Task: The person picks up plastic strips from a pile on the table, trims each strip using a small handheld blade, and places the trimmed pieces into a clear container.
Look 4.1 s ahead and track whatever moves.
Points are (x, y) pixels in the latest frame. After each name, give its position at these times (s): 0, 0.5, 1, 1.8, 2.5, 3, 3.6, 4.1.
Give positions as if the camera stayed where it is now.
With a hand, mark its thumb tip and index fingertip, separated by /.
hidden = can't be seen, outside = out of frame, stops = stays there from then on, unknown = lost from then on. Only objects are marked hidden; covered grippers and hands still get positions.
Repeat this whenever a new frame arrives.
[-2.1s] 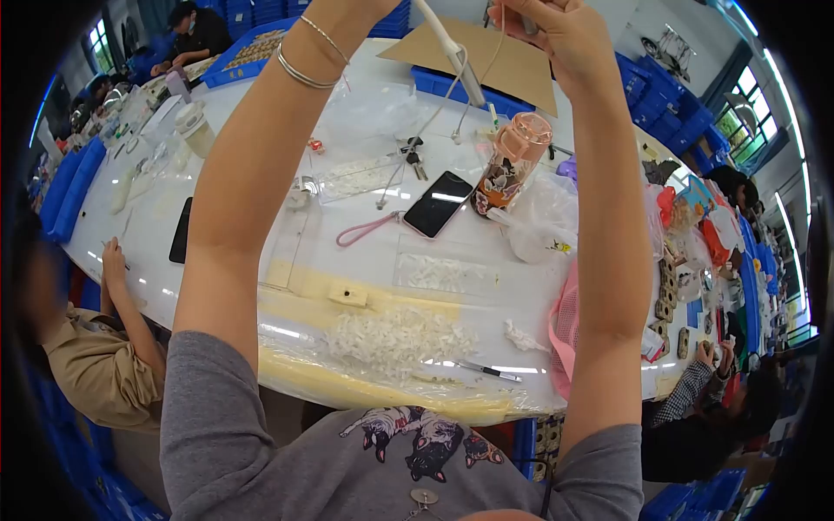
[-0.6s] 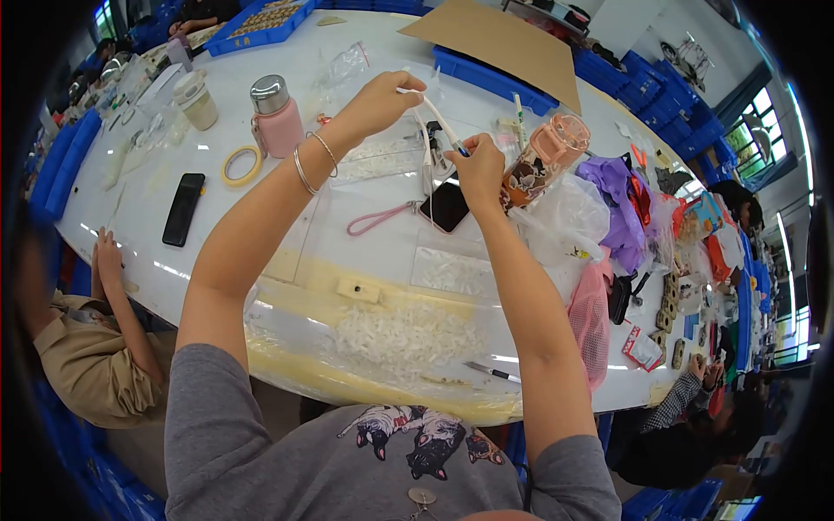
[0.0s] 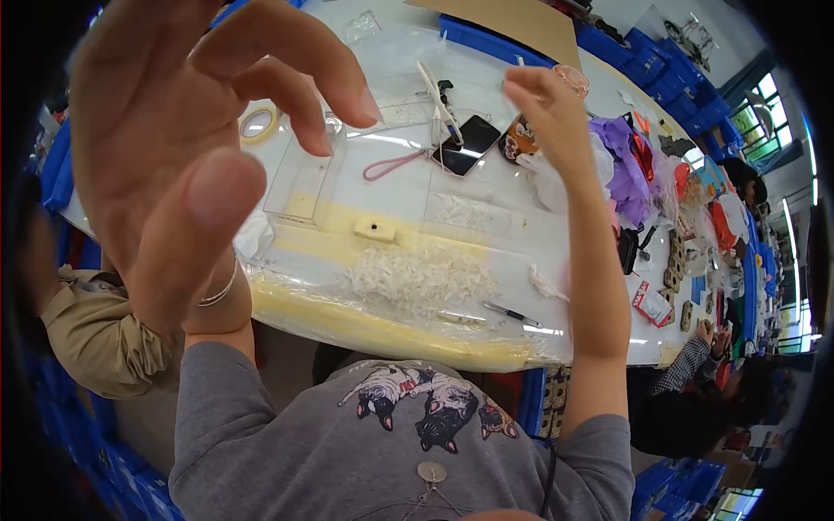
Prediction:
small pen-shaped blade: (509, 314) (509, 314) (509, 314) (524, 323) (587, 295) (583, 302) (561, 296) (560, 294)

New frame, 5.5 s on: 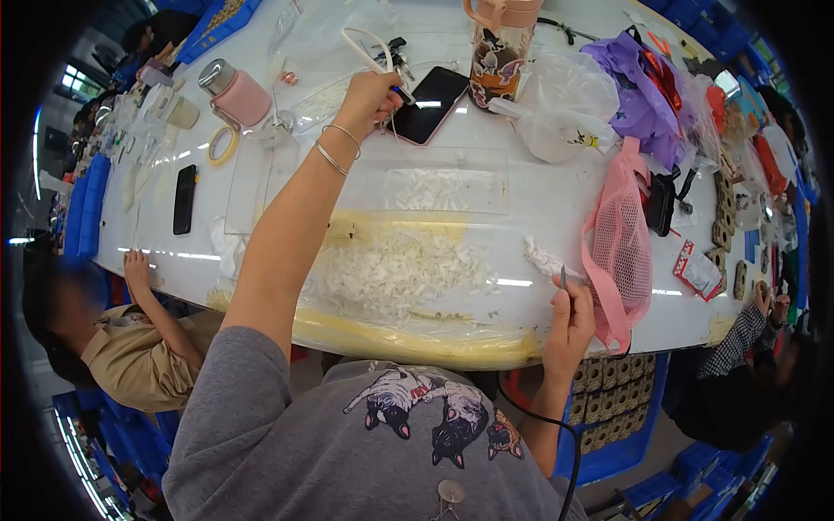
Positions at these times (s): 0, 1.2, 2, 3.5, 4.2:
small pen-shaped blade: (564, 279) (507, 285) (490, 299) (434, 316) (429, 319)
right hand: (561, 293)/(557, 282) (502, 293)/(513, 289) (475, 302)/(480, 300) (433, 319)/(429, 279) (428, 322)/(422, 279)

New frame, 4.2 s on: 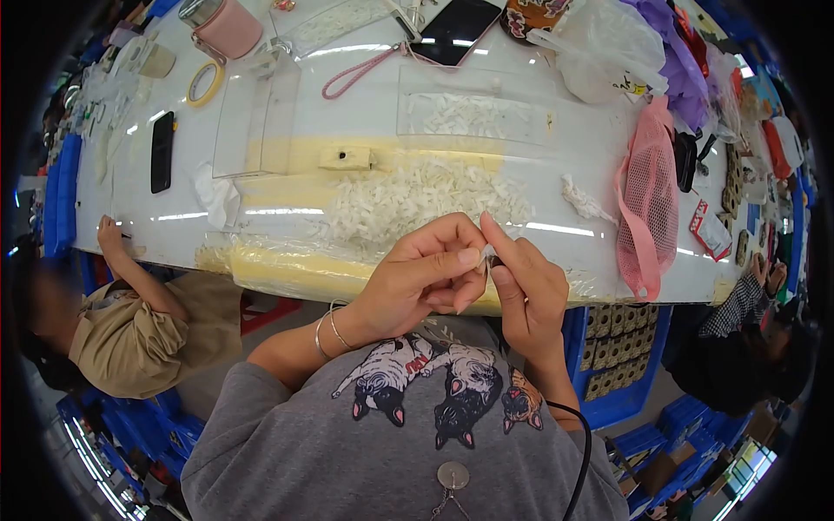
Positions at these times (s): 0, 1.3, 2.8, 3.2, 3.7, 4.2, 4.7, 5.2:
small pen-shaped blade: (494, 262) (553, 238) (497, 254) (490, 260) (487, 261) (490, 259) (489, 262) (495, 259)
left hand: (468, 247)/(472, 260) (462, 268)/(448, 274) (472, 225)/(483, 244) (473, 229)/(481, 246) (470, 229)/(475, 248) (471, 233)/(476, 253) (472, 235)/(477, 253) (475, 241)/(476, 261)
right hand: (488, 266)/(489, 213) (529, 238)/(540, 236) (491, 260)/(494, 211) (486, 265)/(489, 216) (484, 266)/(484, 217) (487, 266)/(487, 218) (485, 269)/(485, 220) (490, 262)/(496, 216)

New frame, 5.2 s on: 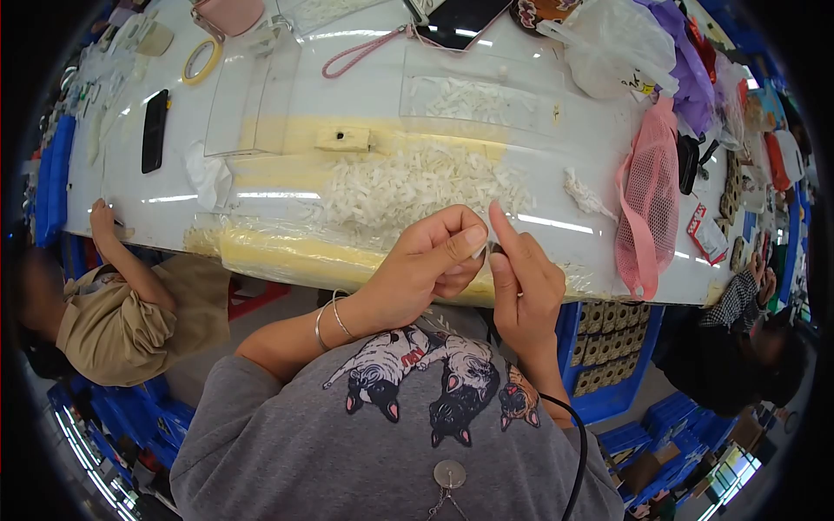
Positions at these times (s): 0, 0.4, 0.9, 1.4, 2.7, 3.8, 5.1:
small pen-shaped blade: (498, 249) (543, 248) (557, 220) (566, 222) (501, 244) (499, 247) (546, 203)
small white plastic strip: (483, 247) (491, 270) hidden hidden hidden hidden hidden
left hand: (479, 229)/(478, 250) (491, 251)/(487, 272) (488, 261)/(481, 265) (500, 224)/(505, 232) (481, 221)/(498, 235) (481, 221)/(490, 240) (484, 246)/(483, 252)
right hand: (492, 252)/(501, 204) (514, 233)/(519, 231) (540, 208)/(548, 204) (540, 206)/(547, 202) (497, 248)/(502, 201) (495, 250)/(500, 203) (527, 201)/(538, 206)

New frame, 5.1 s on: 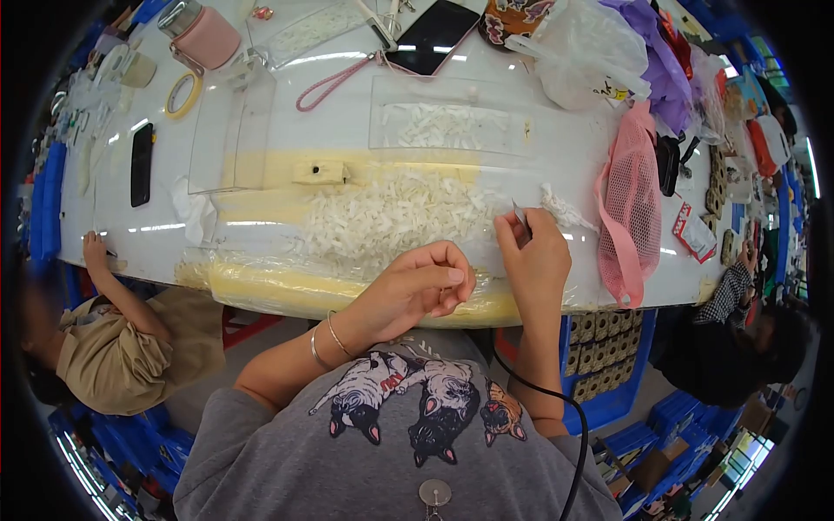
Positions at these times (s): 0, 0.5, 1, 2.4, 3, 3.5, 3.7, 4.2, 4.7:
small pen-shaped blade: (523, 221) (515, 244) (504, 256) (510, 293) (466, 296) (468, 298) (468, 293) (468, 292) (498, 293)
small white plastic strip: hidden (485, 248) hidden (451, 292) (456, 289) (456, 291) (457, 290) (457, 290) (463, 293)
left hand: (459, 272)/(458, 278) (477, 254)/(479, 252) (463, 271)/(458, 266) (447, 289)/(439, 298) (441, 284)/(439, 299) (443, 283)/(440, 304) (442, 283)/(439, 303) (437, 287)/(443, 302) (450, 290)/(450, 302)
right hand: (503, 221)/(515, 225) (497, 235)/(489, 241) (475, 245)/(468, 233) (457, 294)/(457, 282) (465, 301)/(454, 254) (467, 303)/(454, 259) (469, 299)/(456, 256) (466, 300)/(455, 255) (462, 295)/(466, 277)

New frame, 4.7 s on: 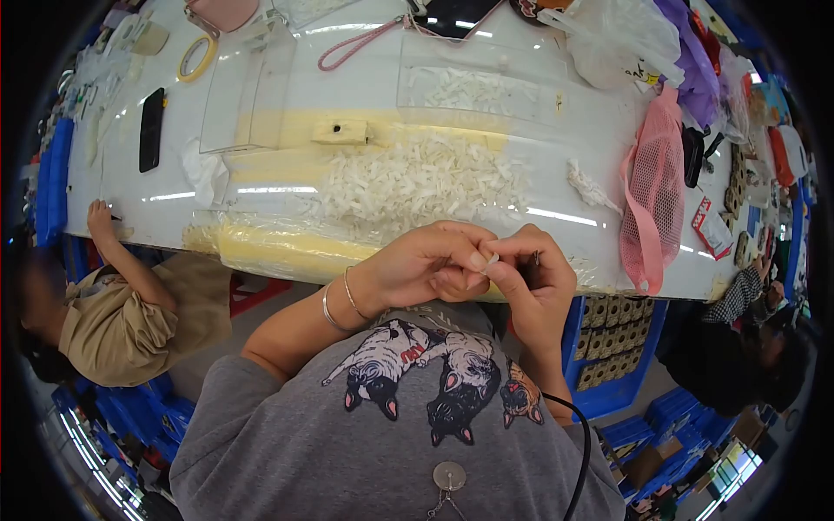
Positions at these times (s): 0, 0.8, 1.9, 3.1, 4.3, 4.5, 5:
small pen-shaped blade: (526, 264) (549, 228) (517, 251) (509, 250) (590, 236) (564, 255) (509, 250)
small white plastic strip: hidden hidden hidden hidden hidden (522, 253) (501, 246)
left hand: (477, 258)/(476, 271) (475, 235)/(475, 268) (496, 230)/(497, 244) (490, 228)/(491, 243) (502, 241)/(503, 266) (510, 237)/(512, 265) (487, 228)/(486, 247)
right hand: (488, 265)/(494, 245) (526, 223)/(537, 221) (509, 256)/(515, 207) (505, 251)/(509, 206) (570, 217)/(571, 221) (533, 236)/(536, 242) (505, 256)/(506, 207)

